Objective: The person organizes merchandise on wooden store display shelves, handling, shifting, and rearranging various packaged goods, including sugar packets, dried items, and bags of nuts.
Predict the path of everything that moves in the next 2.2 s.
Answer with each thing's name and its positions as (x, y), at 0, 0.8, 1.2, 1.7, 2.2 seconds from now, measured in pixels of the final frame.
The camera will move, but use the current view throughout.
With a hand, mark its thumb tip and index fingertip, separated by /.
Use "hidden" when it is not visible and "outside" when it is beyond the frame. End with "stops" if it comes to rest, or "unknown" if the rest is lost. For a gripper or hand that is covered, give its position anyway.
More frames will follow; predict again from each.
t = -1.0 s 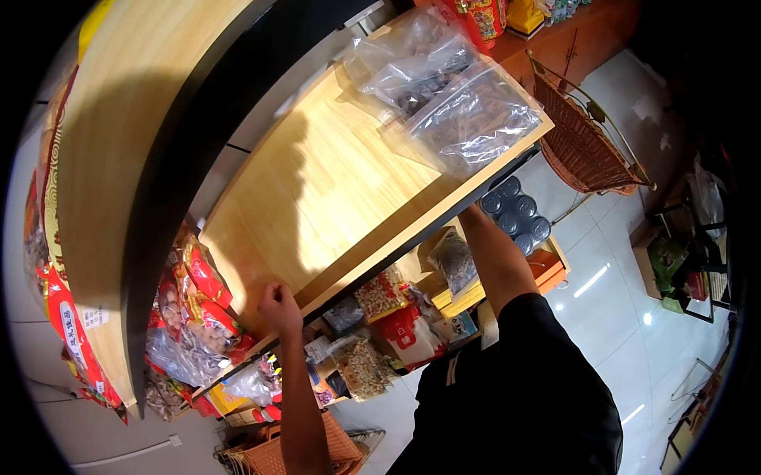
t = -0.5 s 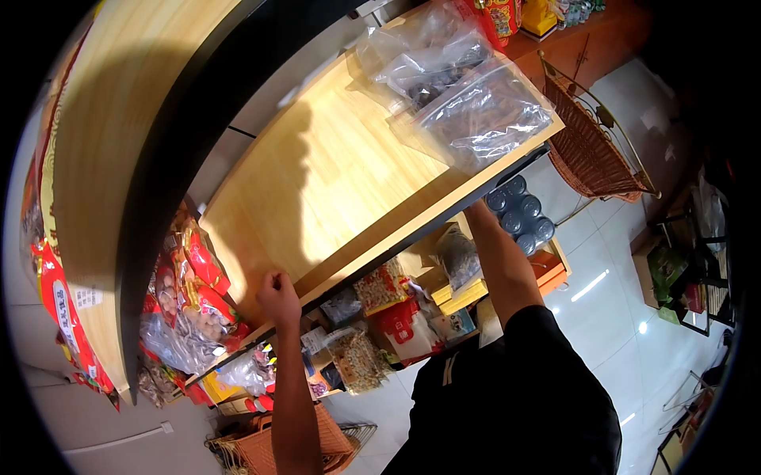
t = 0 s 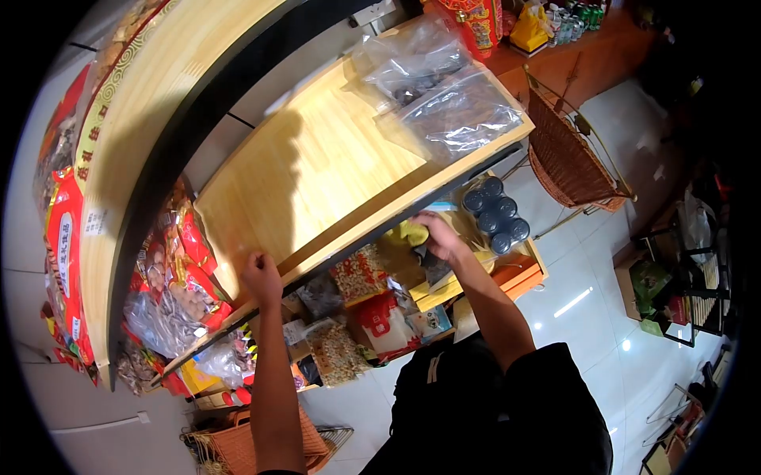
gray and yellow cleaning cloth: (422, 246) (342, 296) (318, 219) (315, 233) (315, 233)
right hand: (414, 217)/(407, 213) (320, 398)/(286, 381) (321, 300)/(314, 279) (419, 208)/(411, 213) (432, 197)/(421, 201)

